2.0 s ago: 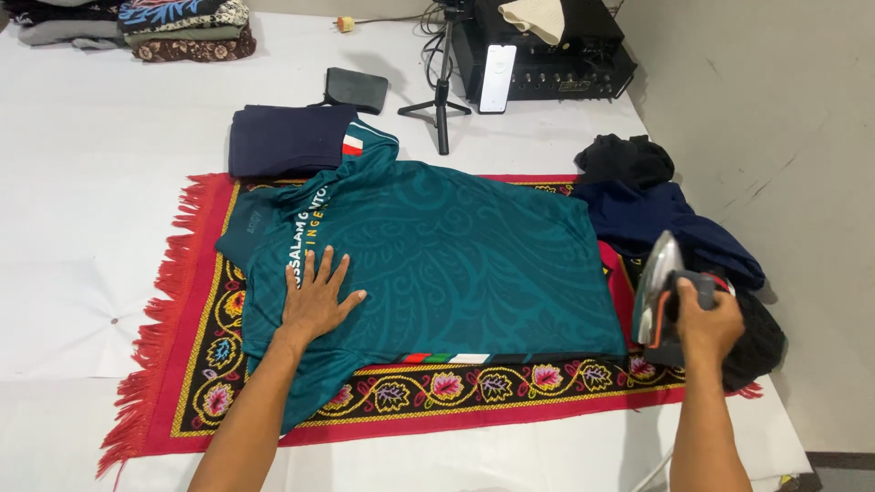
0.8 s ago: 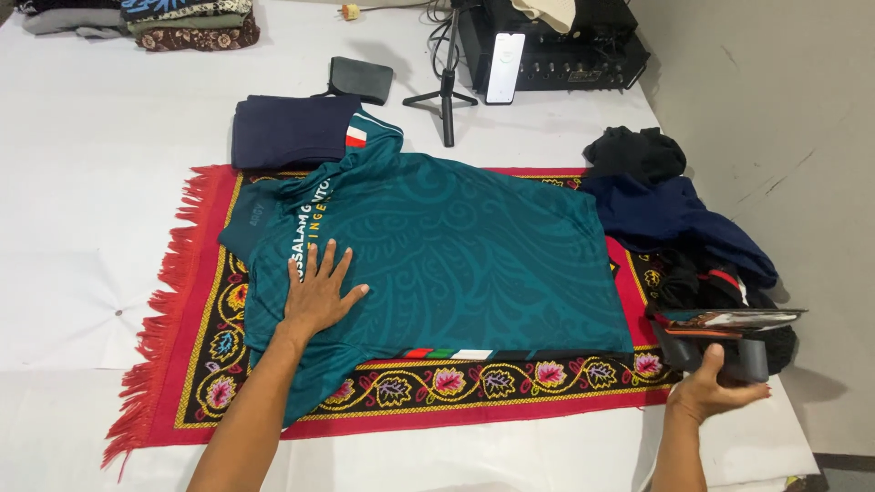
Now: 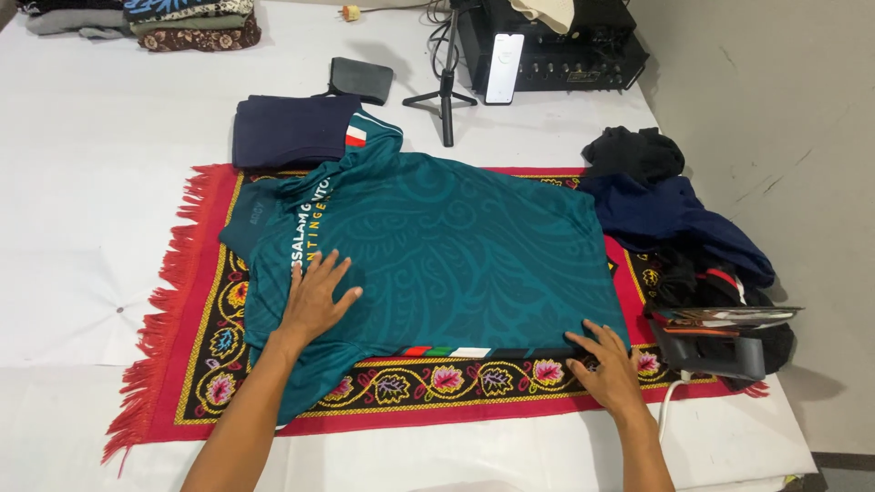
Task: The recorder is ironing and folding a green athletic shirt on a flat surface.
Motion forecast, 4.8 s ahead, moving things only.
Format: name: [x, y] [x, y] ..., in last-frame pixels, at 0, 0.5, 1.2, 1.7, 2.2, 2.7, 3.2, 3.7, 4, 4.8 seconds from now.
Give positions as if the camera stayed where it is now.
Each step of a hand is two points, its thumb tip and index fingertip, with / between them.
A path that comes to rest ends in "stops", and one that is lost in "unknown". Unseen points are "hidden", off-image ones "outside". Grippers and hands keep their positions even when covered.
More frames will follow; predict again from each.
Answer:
green athletic shirt: [432, 260] [432, 260] [434, 260] [432, 258] [432, 259] [431, 259] [431, 252] [428, 240] [427, 233] [427, 227]
left hand: [358, 294]/[347, 261] [351, 408]/[342, 349] [298, 389]/[301, 355] [283, 392]/[288, 356] [280, 367]/[280, 349] [268, 375]/[273, 356] [272, 341]/[274, 318] [269, 301]/[270, 281] [275, 255]/[278, 237] [298, 240]/[273, 235]
right hand: [567, 365]/[567, 337] [583, 359]/[580, 341] [593, 353]/[592, 343] [597, 352]/[594, 341] [602, 354]/[599, 340] [615, 352]/[610, 341] [623, 336]/[619, 329] [626, 308]/[629, 300] [624, 265]/[627, 269] [597, 245]/[609, 254]

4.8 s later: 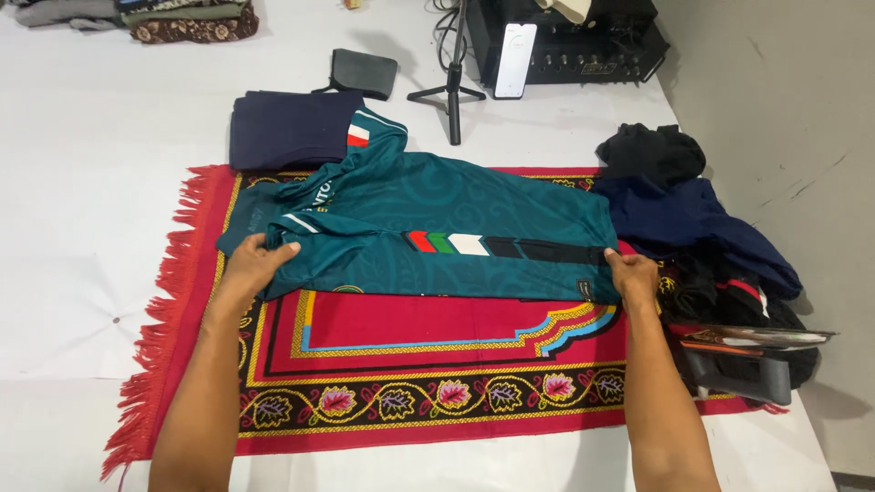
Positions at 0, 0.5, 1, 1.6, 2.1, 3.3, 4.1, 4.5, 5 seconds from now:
left hand: [296, 248]/[270, 240] [303, 248]/[281, 262] [302, 241]/[283, 229] [303, 225]/[275, 197] [278, 208]/[285, 186] [281, 277]/[268, 274] [249, 269]/[249, 269] [249, 263]/[244, 262] [245, 276]/[241, 277]
right hand: [607, 251]/[620, 260] [604, 250]/[618, 261] [606, 254]/[615, 261] [599, 244]/[625, 258] [614, 234]/[625, 239] [615, 267]/[622, 272] [625, 261]/[628, 269] [624, 262]/[631, 271] [623, 269]/[631, 277]

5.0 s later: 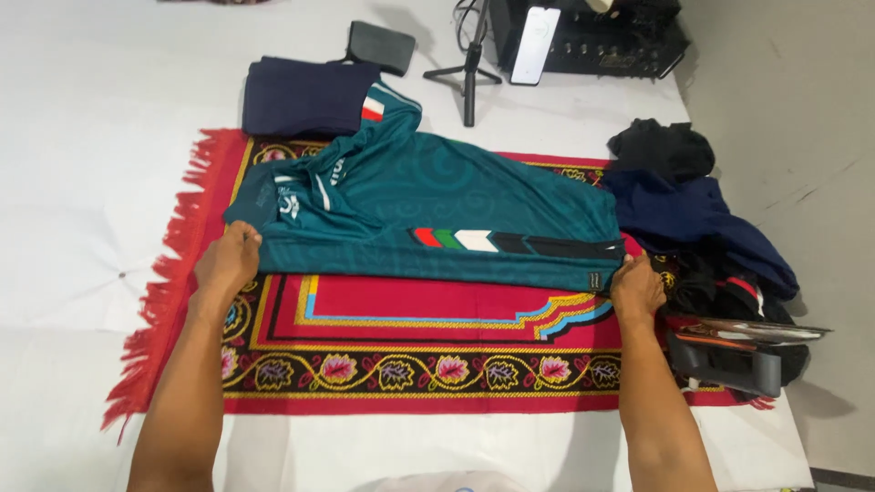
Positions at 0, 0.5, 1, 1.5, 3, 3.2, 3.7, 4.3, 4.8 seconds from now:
green athletic shirt: [432, 213] [426, 226] stops
left hand: [256, 236]/[251, 238] [241, 259]/[234, 259] [263, 228]/[260, 204] [309, 220]/[311, 204] [296, 125]/[284, 126] [313, 150]/[280, 148] [282, 150]/[277, 142] [272, 172]/[262, 163] [296, 158]/[270, 152]
right hand: [629, 255]/[635, 264] [623, 262]/[630, 271] [609, 258]/[618, 250] [593, 254]/[595, 249] [580, 195]/[586, 188] [581, 199]/[588, 190] [584, 198]/[592, 192] [586, 196]/[593, 190] [586, 193]/[597, 179]

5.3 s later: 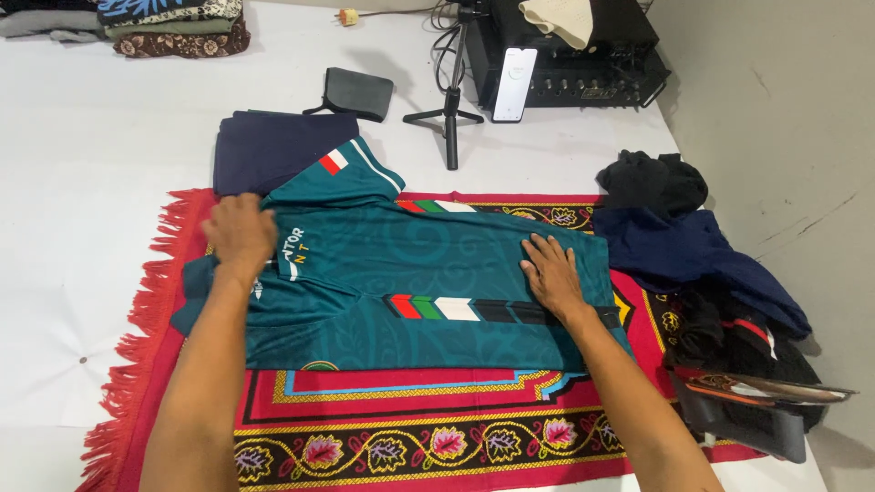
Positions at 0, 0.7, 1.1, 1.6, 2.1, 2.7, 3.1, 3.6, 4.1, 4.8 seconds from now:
left hand: [262, 213]/[248, 203] [351, 262]/[342, 231] [363, 276]/[352, 249] [361, 280]/[351, 253] [325, 289]/[326, 271] [343, 302]/[342, 282] [345, 309]/[349, 290] [372, 325]/[375, 310] [361, 330]/[365, 313] [312, 336]/[314, 315]
right hand: [523, 265]/[525, 242] [519, 268]/[528, 239] [517, 269]/[528, 239] [518, 274]/[531, 247] [530, 301]/[544, 273] [534, 311]/[552, 279] [545, 309]/[561, 278] [512, 323]/[516, 295] [531, 330]/[530, 312] [569, 330]/[574, 314]

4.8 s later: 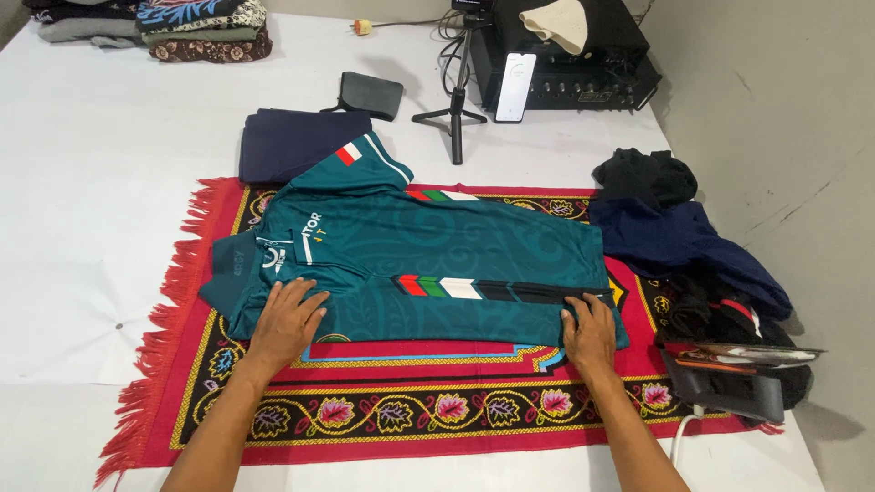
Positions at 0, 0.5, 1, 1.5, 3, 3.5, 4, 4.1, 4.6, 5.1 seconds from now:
left hand: [322, 312]/[324, 292] [304, 320]/[309, 292] [357, 322]/[364, 302] [338, 333]/[342, 299] [276, 273]/[287, 238] [303, 254]/[276, 230] [299, 262]/[273, 252] [295, 260]/[277, 244] [302, 261]/[286, 238] [297, 251]/[292, 234]
right hand: [565, 313]/[569, 298] [575, 323]/[588, 302] [530, 322]/[540, 296] [551, 325]/[578, 300] stops

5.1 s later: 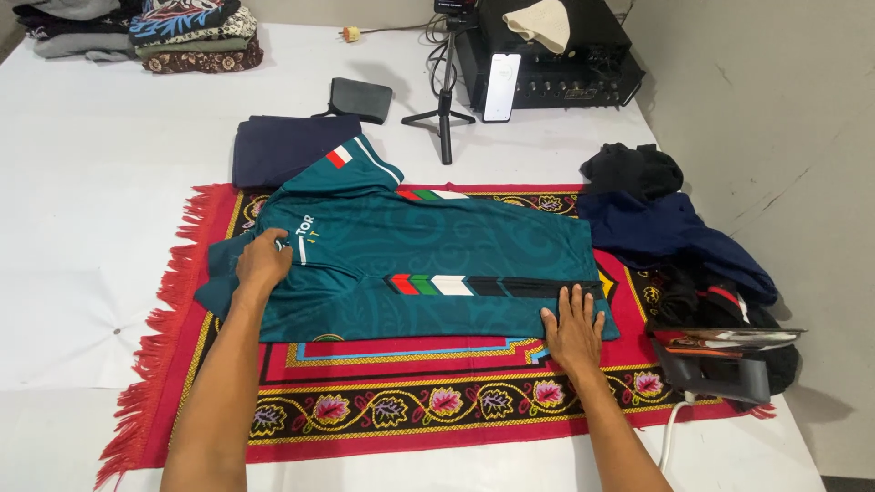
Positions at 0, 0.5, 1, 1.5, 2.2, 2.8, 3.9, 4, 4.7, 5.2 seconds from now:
left hand: [289, 250]/[283, 233] [281, 246]/[283, 228] [276, 240]/[266, 216] [284, 239]/[276, 211] [284, 230]/[280, 205] [285, 234]/[288, 224] [327, 287]/[312, 280] [337, 299]/[330, 292] [324, 324]/[317, 312] [310, 354]/[299, 332]
right hand: [545, 311]/[565, 288] [544, 310]/[565, 287] [544, 310]/[565, 288] [545, 310]/[565, 288] [546, 311]/[567, 288] [500, 283]/[515, 259] [359, 258]/[352, 257] [361, 257]/[354, 256] [383, 277]/[388, 266] [406, 298]/[406, 283]

